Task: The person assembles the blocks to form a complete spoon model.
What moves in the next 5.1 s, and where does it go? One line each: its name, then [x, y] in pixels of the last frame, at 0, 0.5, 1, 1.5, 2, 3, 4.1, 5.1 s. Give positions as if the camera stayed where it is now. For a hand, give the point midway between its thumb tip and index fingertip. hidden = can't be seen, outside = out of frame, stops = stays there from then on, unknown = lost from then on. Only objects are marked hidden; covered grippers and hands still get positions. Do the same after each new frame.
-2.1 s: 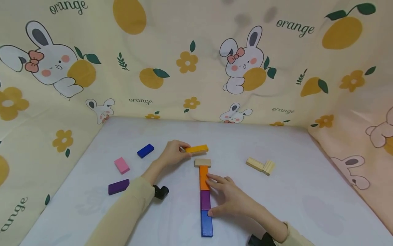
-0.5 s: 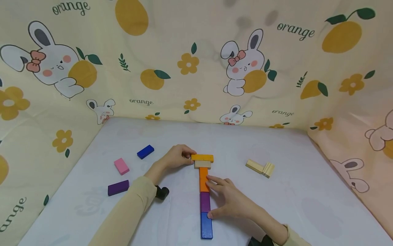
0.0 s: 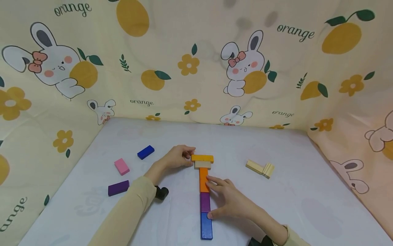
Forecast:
left hand: [198, 156] [198, 161] [201, 168] [206, 175] [207, 178] stops
right hand: [209, 198] [209, 198] [209, 198] [208, 198] [208, 198] [208, 198] [251, 170] [273, 171]

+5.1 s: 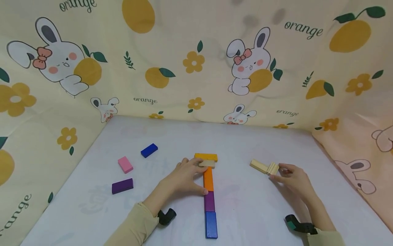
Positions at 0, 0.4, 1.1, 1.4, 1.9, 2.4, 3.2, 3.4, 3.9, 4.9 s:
striped natural wood block: [273, 169] [273, 170] [275, 170] [275, 169] [276, 168] [272, 167] [229, 155] [223, 151] [219, 148] [217, 147]
right hand: [278, 171] [278, 172] [280, 171] [281, 171] [281, 169] [277, 168] [234, 157] [228, 153] [224, 148] [221, 147]

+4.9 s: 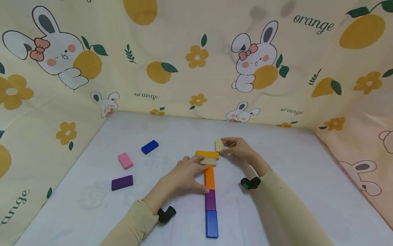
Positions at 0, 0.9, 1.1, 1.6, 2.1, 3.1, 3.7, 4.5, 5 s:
right hand: [224, 146] [223, 146] [223, 146] [223, 146] [225, 145] [260, 160] [269, 164] [265, 168] [264, 167]

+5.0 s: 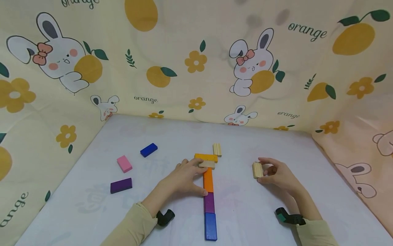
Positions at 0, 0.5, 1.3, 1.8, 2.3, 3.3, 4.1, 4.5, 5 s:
natural wood block: [258, 170] [238, 158] [213, 147] [203, 145] [200, 146] [196, 147] stops
left hand: [212, 181] [213, 181] [212, 197] stops
right hand: [261, 169] [241, 158] [216, 147] [206, 144] [205, 144] [201, 145] [203, 142] [205, 142] [214, 149]

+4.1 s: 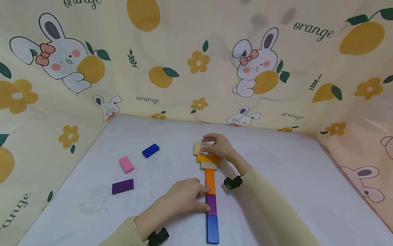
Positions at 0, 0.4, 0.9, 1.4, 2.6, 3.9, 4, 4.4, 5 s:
left hand: [215, 201] [214, 201] [214, 200] [214, 201] [215, 200] [134, 182] [130, 184] [123, 188] [122, 188]
right hand: [205, 143] [208, 143] [216, 150] [220, 166] [215, 179] stops

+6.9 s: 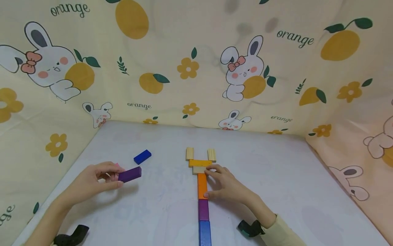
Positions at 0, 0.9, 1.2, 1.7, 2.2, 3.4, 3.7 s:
dark purple block: [130, 175] [190, 150] [196, 152] [200, 154] stops
left hand: [128, 178] [190, 152] [197, 154] [200, 154] stops

